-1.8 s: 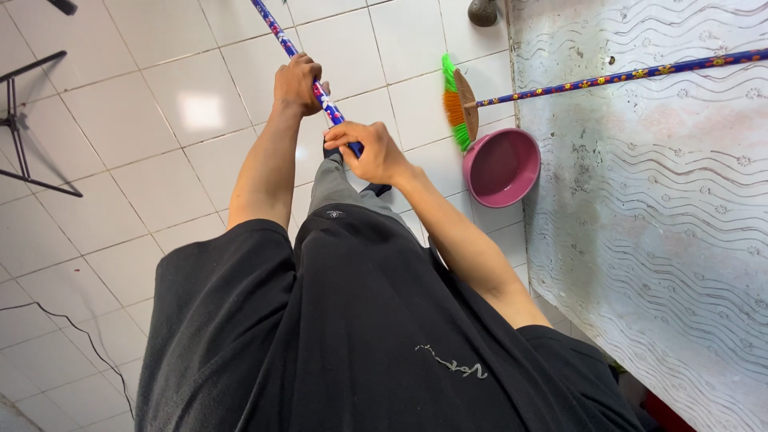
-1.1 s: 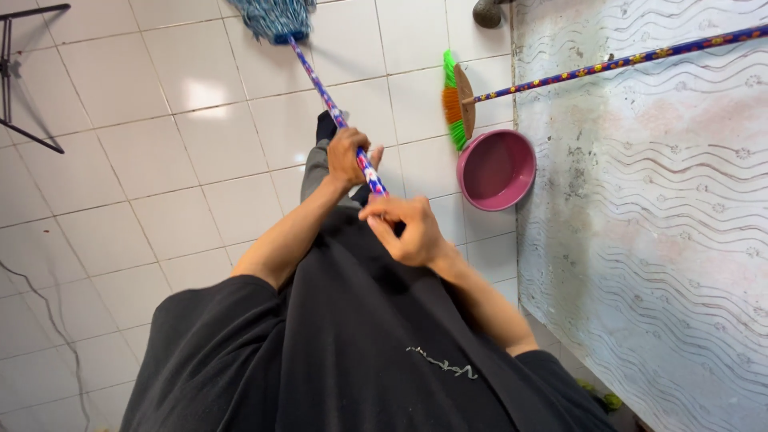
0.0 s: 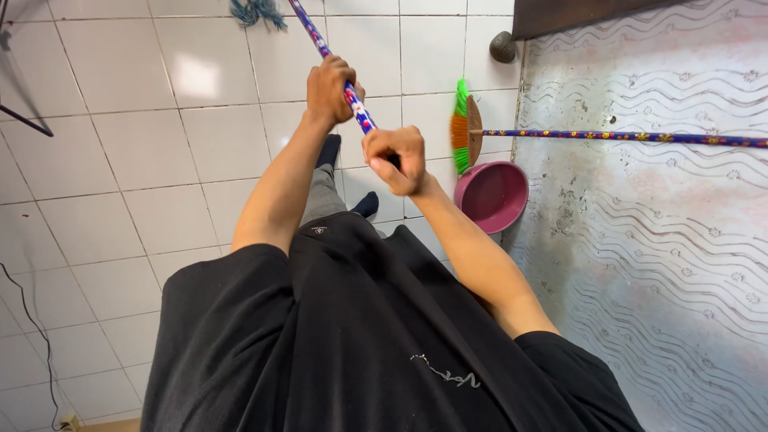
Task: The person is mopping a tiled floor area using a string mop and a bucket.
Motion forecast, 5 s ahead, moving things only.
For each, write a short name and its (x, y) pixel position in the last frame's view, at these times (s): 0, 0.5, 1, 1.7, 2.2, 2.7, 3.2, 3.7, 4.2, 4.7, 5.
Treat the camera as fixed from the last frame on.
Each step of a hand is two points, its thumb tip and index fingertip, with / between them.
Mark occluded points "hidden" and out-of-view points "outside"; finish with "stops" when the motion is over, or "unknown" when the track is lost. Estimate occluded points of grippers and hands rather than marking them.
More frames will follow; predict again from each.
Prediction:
blue string mop with patterned handle: (314, 34) (312, 22) (388, 167) (399, 158) (408, 71) (414, 159) (429, 244) (404, 206) (385, 115) (378, 170) (393, 244)
left hand: (357, 88)/(350, 91) (338, 69)/(326, 38) (397, 212)/(400, 194) (398, 209)/(403, 197) (414, 139)/(419, 98) (412, 223)/(428, 204) (436, 291)/(432, 285) (418, 257)/(409, 252) (387, 151)/(392, 144) (369, 205)/(380, 187) (388, 277)/(385, 269)
right hand: (376, 160)/(375, 161) (344, 118)/(343, 125) (420, 295)/(414, 297) (417, 294)/(413, 297) (429, 144)/(421, 146) (446, 270)/(438, 268) (479, 386)/(472, 382) (450, 368)/(442, 370) (402, 230)/(397, 230) (378, 282)/(372, 282) (392, 376)/(385, 376)

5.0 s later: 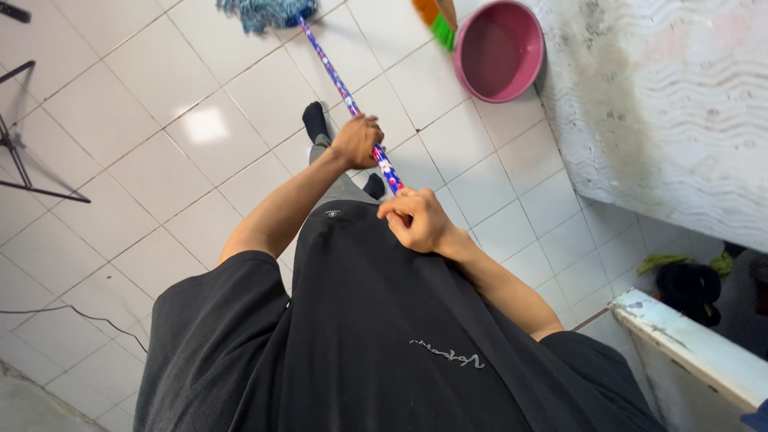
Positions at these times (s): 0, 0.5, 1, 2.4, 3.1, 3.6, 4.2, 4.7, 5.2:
blue string mop with patterned handle: (340, 86) (415, 145) (404, 69) (521, 137) (472, 117) (385, 46) (415, 103) (434, 178) (363, 116)
left hand: (380, 151)/(374, 146) (445, 215)/(431, 211) (424, 148)/(419, 142) (525, 211)/(516, 205) (488, 190)/(479, 183) (410, 104)/(398, 89) (438, 144)/(430, 143) (470, 218)/(459, 215) (402, 155)/(399, 143)
right hand: (392, 213)/(383, 216) (472, 291)/(463, 288) (454, 202)/(443, 198) (615, 264)/(601, 258) (562, 245)/(567, 245) (425, 148)/(422, 147) (473, 208)/(468, 212) (547, 291)/(538, 291) (440, 204)/(435, 210)

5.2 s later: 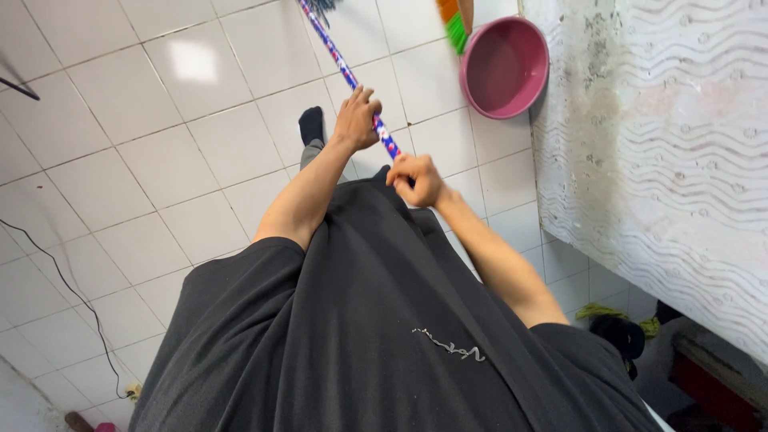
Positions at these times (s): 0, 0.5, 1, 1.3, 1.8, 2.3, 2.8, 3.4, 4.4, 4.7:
blue string mop with patterned handle: (344, 70) outside outside (300, 42) (379, 151) (437, 203) (457, 203) (439, 168) (402, 247) (437, 272)
left hand: (377, 128)/(377, 114) (332, 8)/outside (315, 36)/(306, 24) (345, 114)/(339, 99) (405, 206)/(397, 204) (444, 265)/(428, 257) (451, 260)/(441, 251) (445, 222)/(432, 215) (409, 268)/(400, 264) (443, 294)/(431, 288)
right hand: (399, 179)/(392, 183) (313, 21)/(305, 27) (301, 61)/(292, 67) (340, 147)/(331, 151) (417, 285)/(407, 286) (459, 348)/(449, 344) (455, 318)/(450, 312) (447, 304)/(451, 312) (435, 354)/(441, 361) (472, 386)/(472, 393)

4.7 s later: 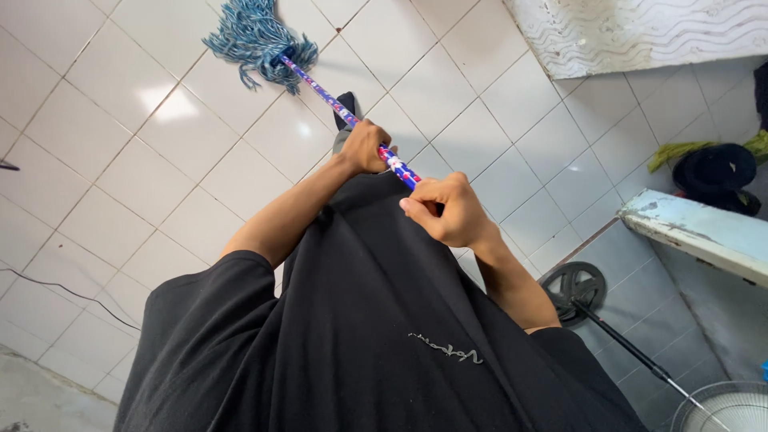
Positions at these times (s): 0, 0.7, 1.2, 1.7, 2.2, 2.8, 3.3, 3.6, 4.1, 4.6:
blue string mop with patterned handle: (335, 104) (435, 49) outside outside (447, 56) (430, 86) (358, 57) (309, 40) (335, 58) (475, 84)
left hand: (394, 153)/(378, 154) (463, 127)/(448, 127) (453, 70)/(455, 68) (463, 59)/(459, 56) (494, 90)/(478, 90) (475, 118)/(465, 119) (394, 92)/(393, 83) (347, 85)/(347, 63) (384, 101)/(381, 90) (505, 120)/(494, 122)
right hand: (406, 205)/(415, 215) (451, 145)/(458, 161) (404, 62)/(416, 82) (429, 28)/(429, 40) (571, 80)/(554, 96) (583, 155)/(578, 160) (454, 141)/(444, 142) (393, 141)/(390, 142) (430, 162)/(430, 165) (574, 187)/(577, 190)

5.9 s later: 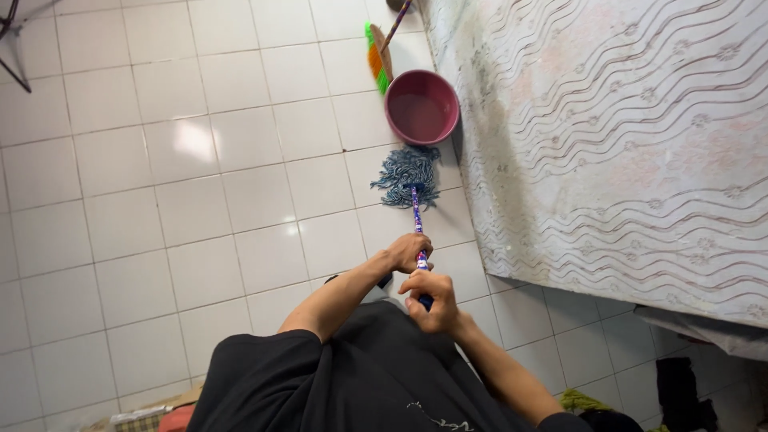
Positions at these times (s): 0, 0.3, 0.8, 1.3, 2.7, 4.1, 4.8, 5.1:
blue string mop with patterned handle: (418, 220) (363, 235) (317, 215) (365, 227) (437, 294) (347, 341) (462, 352) (477, 372)
left hand: (429, 269)/(419, 260) (395, 278)/(384, 273) (342, 255)/(338, 252) (392, 277)/(392, 267) (465, 343)/(448, 336) (401, 363)/(388, 364) (487, 387)/(477, 381) (483, 411)/(479, 405)
right hand: (412, 299)/(405, 291) (379, 327)/(369, 318) (340, 314)/(334, 311) (419, 330)/(413, 332) (497, 413)/(486, 410) outside outside outside

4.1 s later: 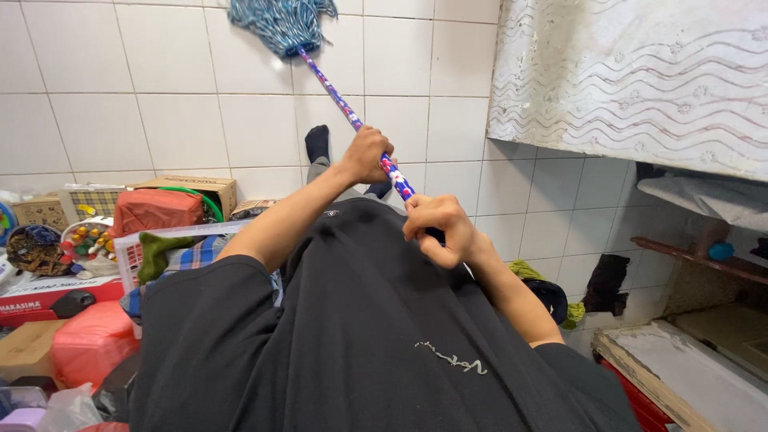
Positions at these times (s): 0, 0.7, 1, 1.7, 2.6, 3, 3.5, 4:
blue string mop with patterned handle: (343, 106) (470, 157) (478, 182) (351, 180) (322, 232) (401, 236) (485, 233) (506, 245)
left hand: (393, 166)/(380, 163) (474, 211)/(467, 203) (464, 232)/(461, 225) (381, 233)/(373, 229) (375, 229)/(365, 238) (446, 228)/(436, 233) (520, 245)/(504, 249) (513, 278)/(502, 271)
right hand: (431, 240)/(416, 240) (509, 288)/(496, 287) (468, 297)/(459, 300) (393, 342)/(382, 339) (441, 298)/(427, 302) (548, 290)/(530, 285) (595, 352)/(569, 341) (536, 358)/(520, 347)

